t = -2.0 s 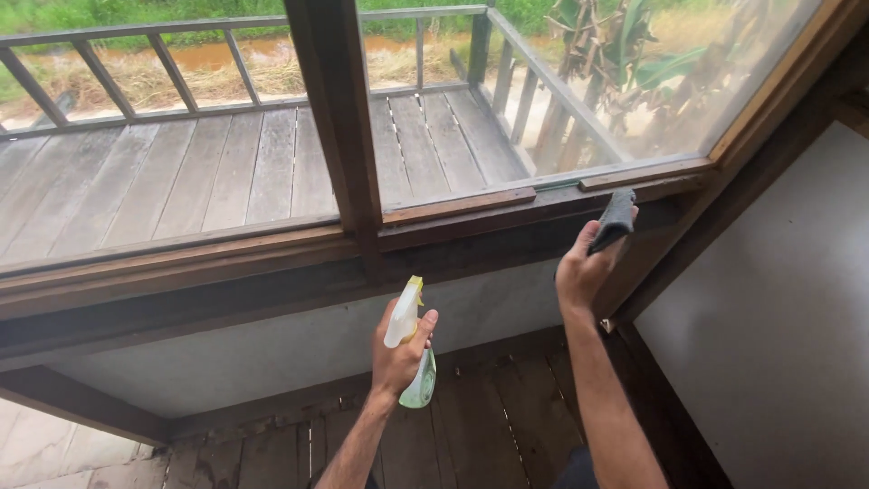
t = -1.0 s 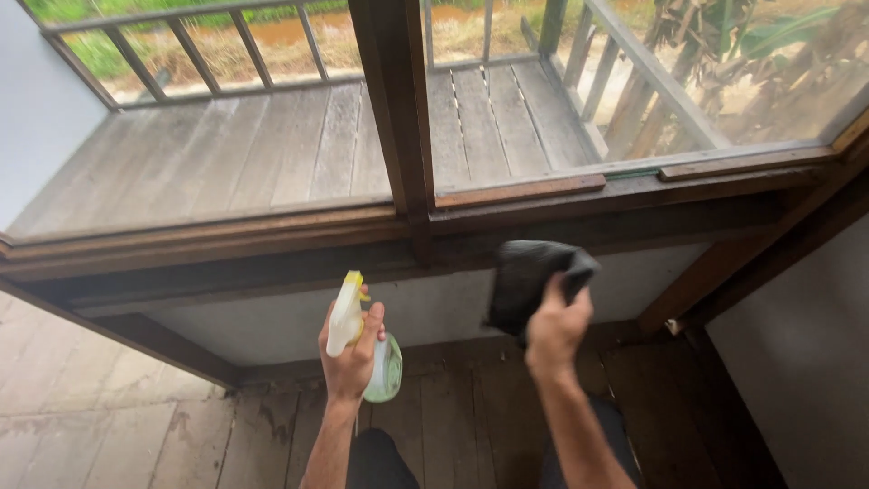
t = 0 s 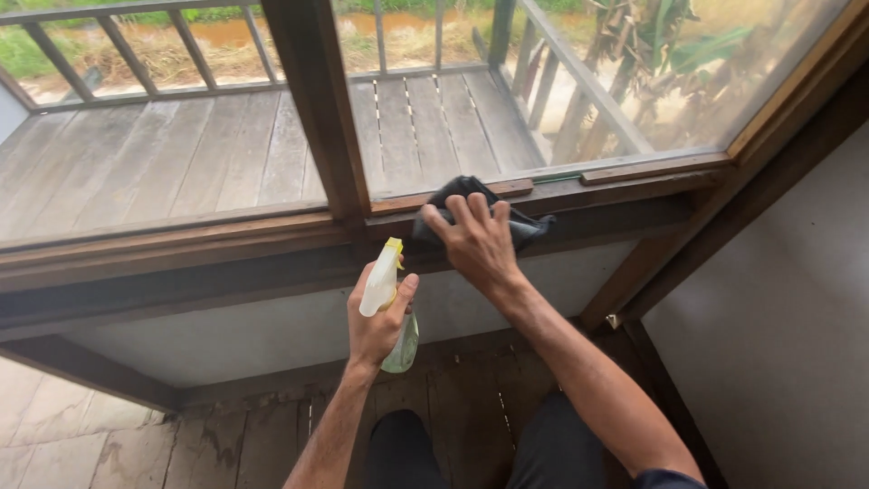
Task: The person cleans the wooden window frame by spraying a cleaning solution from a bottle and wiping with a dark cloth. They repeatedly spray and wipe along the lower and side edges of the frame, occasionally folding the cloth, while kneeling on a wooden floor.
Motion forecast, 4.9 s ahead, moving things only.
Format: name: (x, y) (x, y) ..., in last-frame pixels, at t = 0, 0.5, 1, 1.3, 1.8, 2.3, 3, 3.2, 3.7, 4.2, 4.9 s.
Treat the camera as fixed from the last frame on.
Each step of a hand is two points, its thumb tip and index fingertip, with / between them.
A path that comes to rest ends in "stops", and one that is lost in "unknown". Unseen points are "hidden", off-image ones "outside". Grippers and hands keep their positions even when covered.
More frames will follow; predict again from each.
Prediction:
spray bottle with yellow nozzle: (392, 306) (425, 297) (368, 300) (355, 302) (418, 281) (415, 294) (434, 285) (429, 288) (361, 300) (327, 308) (415, 288)
dark cleaning cloth: (478, 215) (610, 200) (413, 213) (418, 214) (548, 193) (570, 203) (592, 195) (575, 199) (426, 227) (398, 232) (544, 206)
left hand: (415, 277)/(401, 258) (451, 272)/(438, 253) (389, 271)/(372, 254) (376, 271)/(358, 256) (446, 255)/(432, 238) (444, 269)/(428, 249) (461, 261)/(448, 242) (456, 260)/(443, 242) (386, 268)/(370, 253) (350, 275)/(335, 262) (442, 260)/(429, 244)
right hand: (453, 221)/(428, 209) (595, 210)/(580, 188) (399, 220)/(381, 193) (399, 217)/(378, 200) (536, 195)/(518, 180) (554, 208)/(546, 183) (581, 194)/(561, 178) (566, 207)/(554, 182) (419, 239)/(407, 214) (383, 252)/(368, 248) (534, 221)/(520, 225)

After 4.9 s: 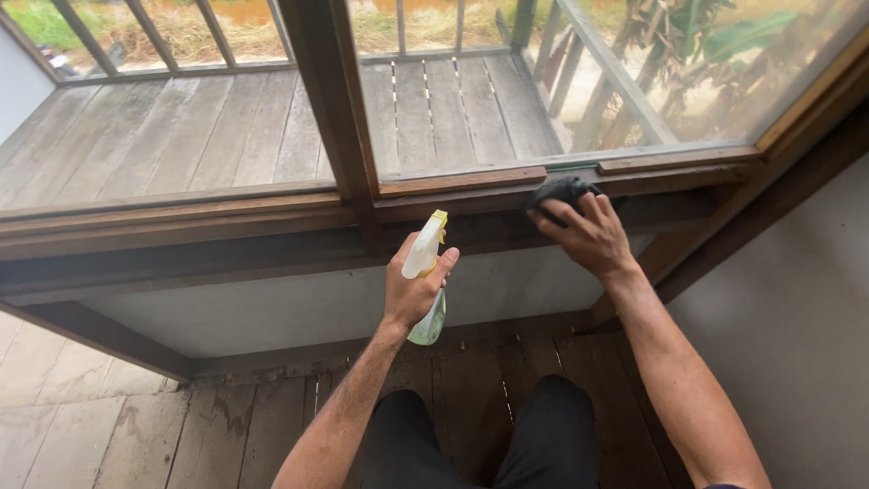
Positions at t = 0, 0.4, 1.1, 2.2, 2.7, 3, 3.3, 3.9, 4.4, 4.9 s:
spray bottle with yellow nozzle: (426, 277) (432, 283) (436, 279) (617, 246) (629, 233) (639, 229) (620, 227) (555, 230) (530, 232) (511, 240)
dark cleaning cloth: (563, 200) (477, 216) (567, 193) (709, 327) (733, 289) (753, 252) (758, 211) (663, 167) (606, 171) (758, 239)
left hand: (455, 250)/(443, 233) (458, 258)/(444, 242) (461, 253)/(449, 237) (671, 226)/(653, 214) (689, 210)/(663, 203) (700, 205)/(673, 197) (675, 203)/(649, 192) (600, 207)/(583, 194) (569, 206)/(556, 195) (552, 214)/(540, 204)
right hand: (552, 214)/(537, 218) (483, 236)/(465, 214) (554, 206)/(545, 211) (735, 295)/(732, 309) (752, 252)/(751, 263) (774, 211)/(773, 219) (780, 183)/(787, 168) (659, 178)/(649, 157) (618, 183)/(590, 168) (780, 225)/(766, 195)

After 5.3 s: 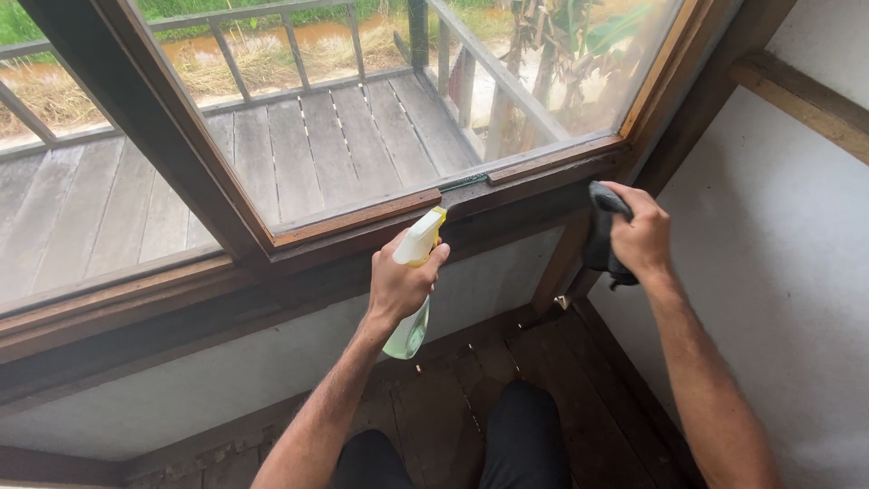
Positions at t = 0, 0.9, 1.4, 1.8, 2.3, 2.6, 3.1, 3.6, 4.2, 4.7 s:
spray bottle with yellow nozzle: (411, 283) (394, 299) (409, 292) (436, 282) (519, 251) (492, 253) (483, 259) (442, 265) (457, 268) (506, 254)
dark cleaning cloth: (604, 234) (467, 203) (513, 189) (603, 179) (663, 223) (655, 231) (594, 176) (533, 194) (558, 196) (656, 241)
left hand: (446, 247)/(438, 242) (422, 262)/(413, 252) (441, 260)/(431, 247) (470, 253)/(461, 243) (555, 222)/(536, 217) (524, 222)/(507, 220) (524, 225)/(511, 223) (476, 229)/(465, 223) (494, 238)/(483, 230) (540, 222)/(525, 216)
right hand: (618, 208)/(601, 184) (479, 205)/(456, 185) (524, 196)/(500, 184) (625, 168)/(602, 155) (686, 196)/(676, 169) (675, 205)/(664, 178) (603, 175)/(602, 145) (533, 197)/(526, 175) (565, 182)/(546, 173) (671, 221)/(662, 195)

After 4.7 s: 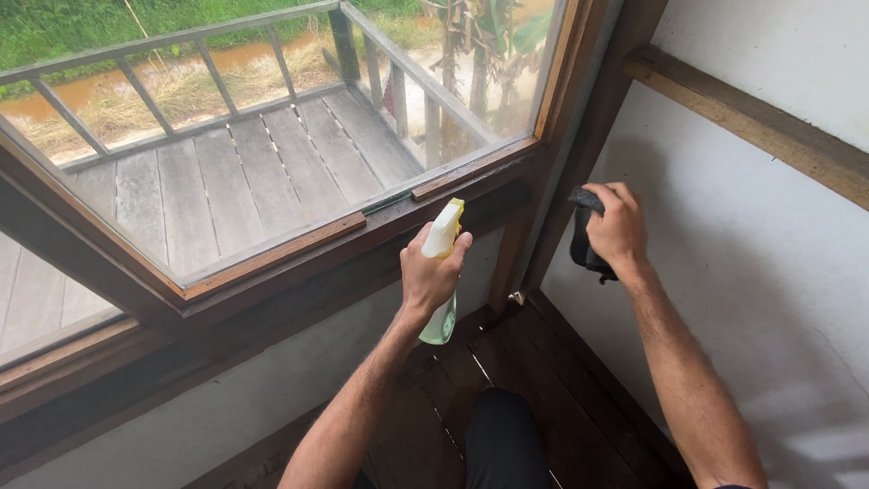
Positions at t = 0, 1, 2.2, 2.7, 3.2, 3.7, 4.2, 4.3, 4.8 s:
spray bottle with yellow nozzle: (440, 270) (349, 303) (451, 299) (421, 365) (274, 460) outside outside outside outside
dark cleaning cloth: (587, 234) (433, 204) (555, 268) (458, 337) (321, 407) outside outside outside outside
left hand: (468, 235)/(454, 229) (380, 261)/(372, 252) (482, 275)/(471, 263) (449, 347)/(430, 328) (320, 417)/(304, 407) outside outside outside outside
right hand: (597, 214)/(585, 189) (414, 223)/(395, 204) (579, 232)/(573, 234) (463, 307)/(462, 304) (300, 389)/(316, 374) outside outside outside outside

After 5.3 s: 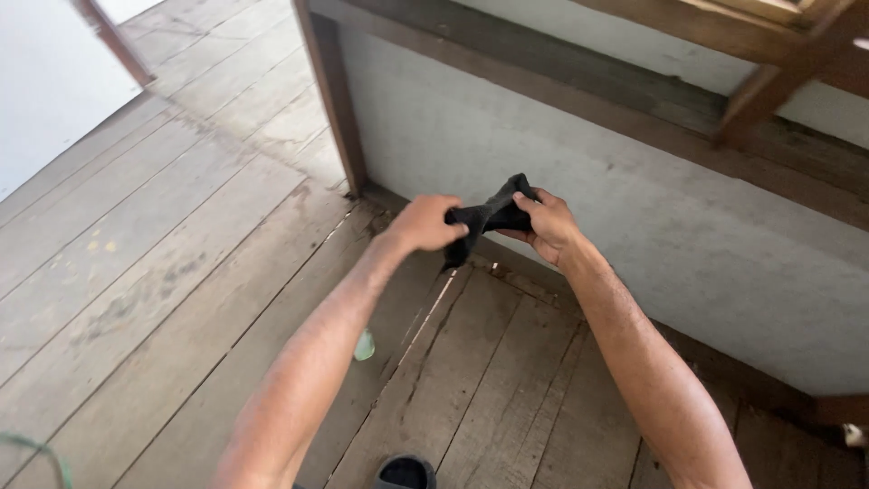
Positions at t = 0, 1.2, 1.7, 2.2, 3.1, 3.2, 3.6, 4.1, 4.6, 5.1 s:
dark cleaning cloth: (489, 217) (511, 248) (458, 256) (498, 249) (501, 244) (501, 251) (516, 248) (518, 235) (514, 230) (518, 223)
left hand: (468, 225)/(461, 219) (463, 198)/(453, 204) (476, 206)/(464, 208) (497, 201)/(493, 204) (487, 212)/(483, 192) (501, 217)/(496, 195) (527, 238)/(518, 200) (508, 215)/(528, 197) (506, 232)/(506, 233) (499, 232)/(489, 219)
right hand: (518, 193)/(516, 192) (565, 227)/(565, 239) (500, 267)/(507, 245) (491, 238)/(492, 248) (535, 215)/(524, 212) (522, 227)/(511, 215) (524, 235)/(522, 210) (524, 249)/(533, 230) (525, 189)/(525, 191) (519, 186)/(517, 188)

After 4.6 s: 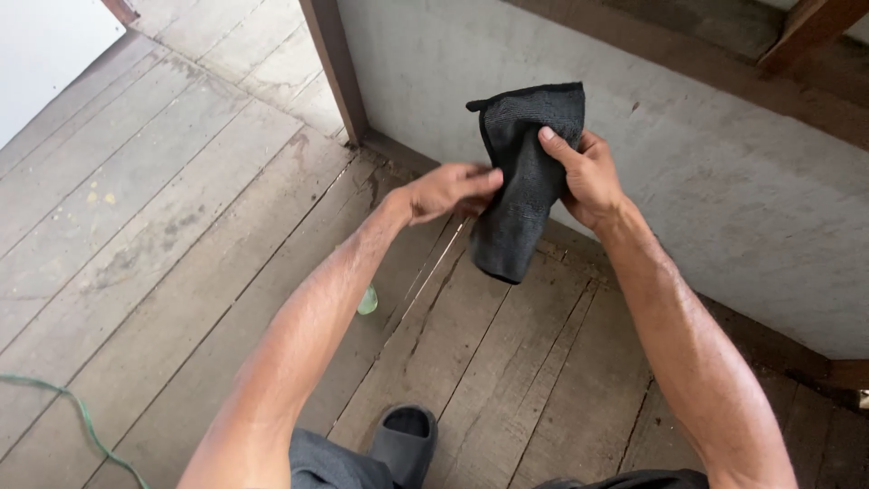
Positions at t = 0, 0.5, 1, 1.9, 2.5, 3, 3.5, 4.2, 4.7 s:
dark cleaning cloth: (523, 177) (528, 170) (532, 160) (518, 173) (529, 174) (520, 159) (488, 163) (440, 175) (445, 189)
left hand: (513, 178)/(514, 180) (506, 179)/(497, 166) (505, 154)/(506, 149) (491, 138)/(494, 134) (487, 141)/(499, 143) (503, 163)/(482, 126) (461, 126)/(461, 129) (418, 130)/(419, 133) (348, 212)/(355, 206)
right hand: (537, 129)/(536, 132) (530, 126)/(528, 130) (571, 121)/(572, 108) (559, 144)/(568, 108) (569, 143)/(566, 124) (582, 115)/(546, 134) (499, 161)/(507, 133) (449, 154)/(453, 148) (436, 163)/(445, 153)

